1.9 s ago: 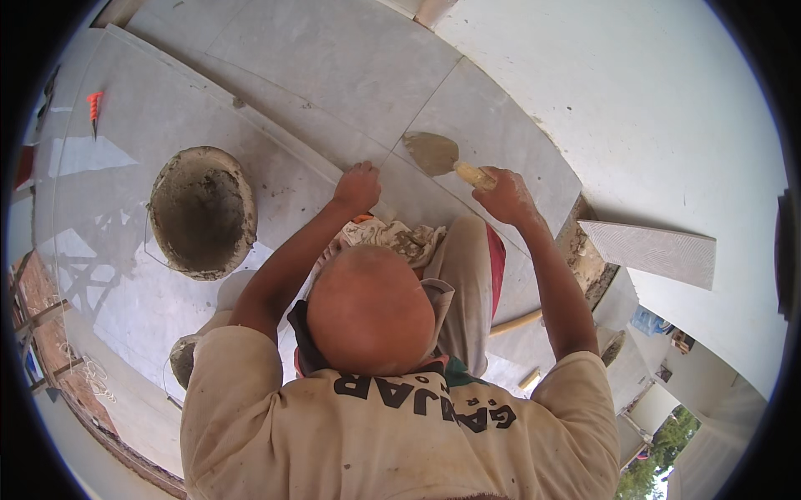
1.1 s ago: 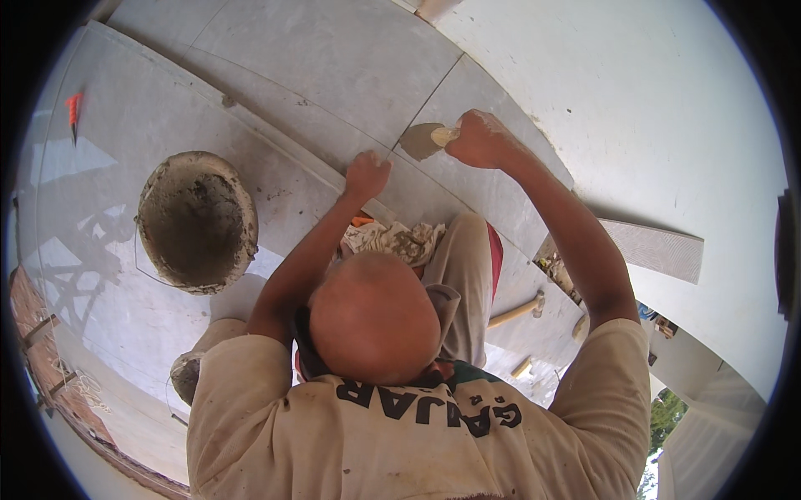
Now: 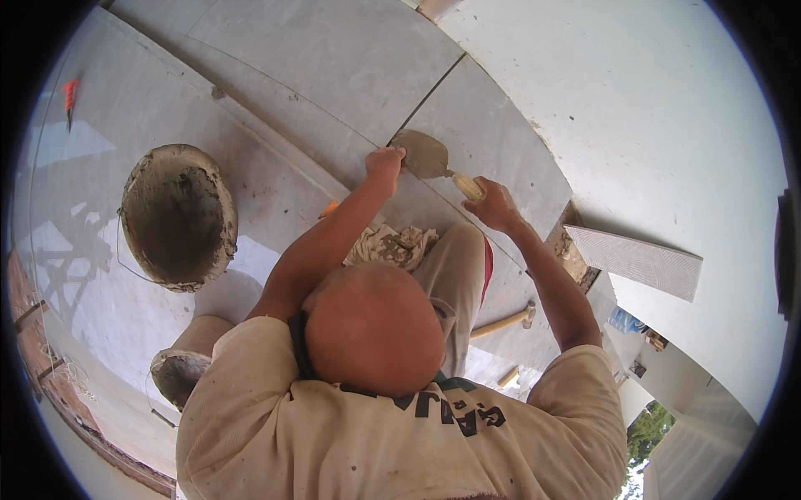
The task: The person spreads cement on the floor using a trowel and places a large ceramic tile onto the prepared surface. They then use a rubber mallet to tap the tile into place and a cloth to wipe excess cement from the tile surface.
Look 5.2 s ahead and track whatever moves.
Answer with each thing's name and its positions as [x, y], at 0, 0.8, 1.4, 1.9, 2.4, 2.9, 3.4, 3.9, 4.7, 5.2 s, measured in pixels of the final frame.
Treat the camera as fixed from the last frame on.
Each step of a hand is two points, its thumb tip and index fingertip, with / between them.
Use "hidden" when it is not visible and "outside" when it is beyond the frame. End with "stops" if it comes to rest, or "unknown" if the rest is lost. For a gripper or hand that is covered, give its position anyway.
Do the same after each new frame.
trowel with wooden handle: [438, 165] [434, 176] [443, 176] [443, 206] [192, 189] [199, 197] [216, 241] [209, 252] [195, 234] [186, 233]
large grey ceramic tile: [338, 52] [335, 44] [323, 27] [344, 21] outside outside outside outside outside outside
left hand: [402, 150]/[399, 150] [351, 117]/[349, 131] [347, 105]/[346, 114] [368, 73]/[366, 91] [423, 14]/[412, 25] outside/[435, 1] outside outside outside outside
right hand: [466, 203]/[472, 187] [455, 214]/[458, 207] [468, 216]/[476, 209] [484, 253]/[489, 234] [282, 192]/[271, 163] [239, 211]/[234, 189] [226, 221]/[219, 204] [238, 176]/[226, 176] [238, 208]/[223, 217] [230, 199]/[212, 213]

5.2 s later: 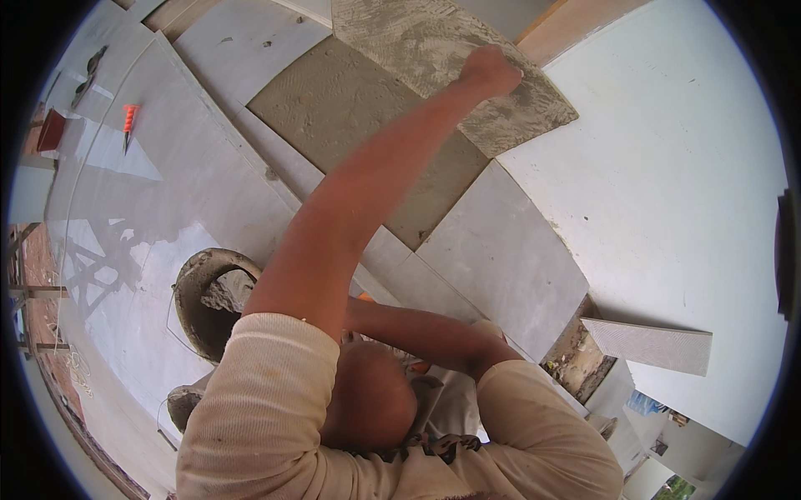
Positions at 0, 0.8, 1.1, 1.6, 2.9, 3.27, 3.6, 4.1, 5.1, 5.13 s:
trowel with wooden handle: [232, 292] [243, 276] hidden hidden hidden hidden hidden hidden [255, 288] [257, 291]
large grey ceramic tile: [448, 65] [450, 67] [442, 71] [464, 68] [462, 76] [466, 76] [468, 78] [467, 80] [440, 80] [440, 80]
large bucket of dark wet cement: [222, 302] [222, 302] [222, 302] [222, 302] [222, 302] [222, 302] [222, 302] [222, 302] [230, 316] [234, 313]
left hand: [519, 73]/[498, 67] [518, 85]/[499, 53] [501, 70]/[484, 40] [464, 21]/[456, 4] [449, 27]/[443, 6] [445, 22]/[437, 1] [452, 21]/outside [435, 45]/[425, 24] [180, 302]/[194, 301] [182, 300]/[197, 299]
right hand: [275, 274]/[257, 281] [272, 280]/[256, 283] [329, 201]/[341, 189] [548, 129]/[553, 131] [550, 131]/[555, 134] [552, 129]/[556, 131] [557, 116]/[561, 119] [557, 133]/[564, 134] [284, 308]/[284, 277] [288, 310]/[288, 283]

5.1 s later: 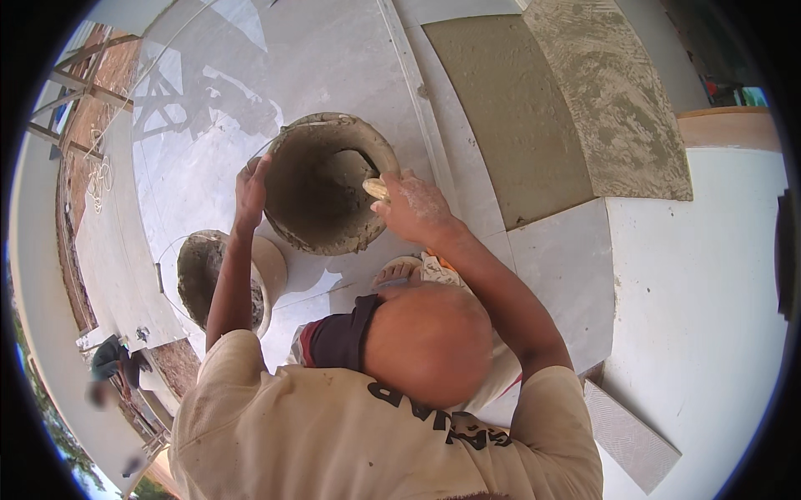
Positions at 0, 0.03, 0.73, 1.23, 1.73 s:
trowel with wooden handle: [359, 176] [360, 180] [376, 219] [403, 225] [391, 228]
large bucket of dark wet cement: [330, 184] [339, 183] [373, 195] [381, 201] [392, 199]
left hand: [266, 152]/[280, 160] [271, 151]/[284, 159] [341, 141]/[342, 144] [344, 142]/[345, 144] [346, 145]/[349, 148]
right hand: [378, 209]/[391, 183] [380, 214]/[392, 190] [411, 252]/[405, 224] [434, 254]/[427, 226] [411, 260]/[409, 237]

